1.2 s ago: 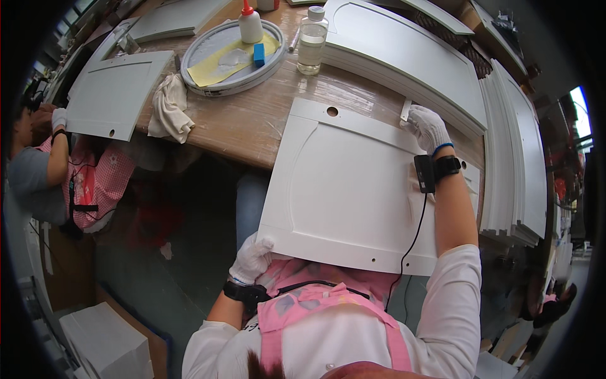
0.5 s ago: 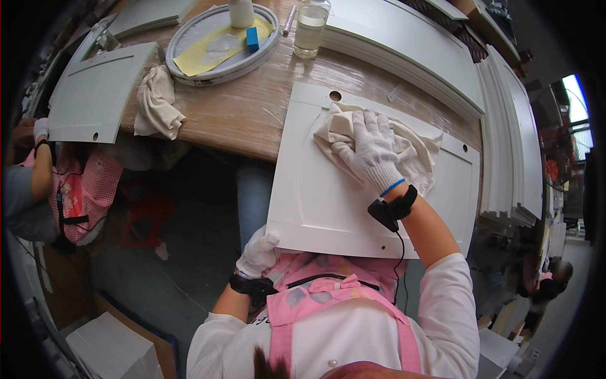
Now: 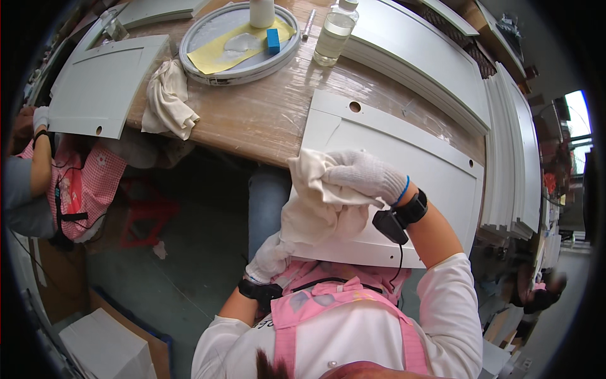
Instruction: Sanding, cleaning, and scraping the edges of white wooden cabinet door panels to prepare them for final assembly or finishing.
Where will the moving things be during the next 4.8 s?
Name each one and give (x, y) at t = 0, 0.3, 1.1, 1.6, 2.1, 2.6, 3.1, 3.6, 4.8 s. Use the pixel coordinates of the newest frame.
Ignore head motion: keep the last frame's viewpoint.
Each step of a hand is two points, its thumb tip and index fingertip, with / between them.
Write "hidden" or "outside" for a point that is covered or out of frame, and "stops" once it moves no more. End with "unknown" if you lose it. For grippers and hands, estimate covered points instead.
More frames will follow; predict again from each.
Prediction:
white cabinet door panel: (381, 182) (375, 182) (368, 184) (365, 184) (375, 182) (369, 184) (371, 185) (364, 212) (365, 187)
cream wiping cloth: (322, 197) (322, 182) stops
small metal scraper blade: (409, 107) (409, 107) (409, 107) (408, 111) (407, 113) hidden hidden hidden (337, 114)
left hand: (289, 242)/(303, 226) (288, 245)/(304, 230) (293, 251)/(307, 235) (294, 252)/(310, 233) (290, 252)/(303, 241) (287, 256)/(295, 247) (285, 259)/(294, 247) (297, 238)/(286, 208) (292, 244)/(290, 243)
right hand: (321, 179)/(319, 182) (330, 104)/(340, 102) (320, 106)/(325, 105) (323, 108)/(329, 106) (404, 103)/(418, 110) (404, 103)/(407, 109) (418, 114)/(420, 117) (421, 99)/(428, 103) (349, 118)/(339, 110)

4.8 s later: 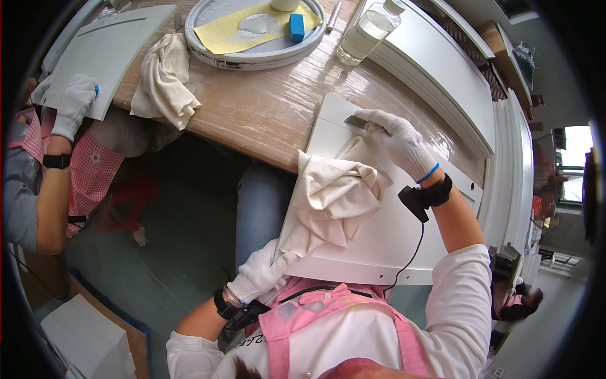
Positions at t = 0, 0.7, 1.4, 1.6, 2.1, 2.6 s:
small metal scraper blade: (357, 121) (337, 118) (338, 117) (335, 115) (337, 117) (333, 87)
left hand: (294, 254)/(289, 251) (290, 255)/(284, 239) stops
right hand: (370, 127)/(359, 116) (349, 132)/(340, 118) (349, 131)/(340, 118) (348, 129)/(339, 116) (348, 131)/(339, 118) (335, 103)/(327, 98)

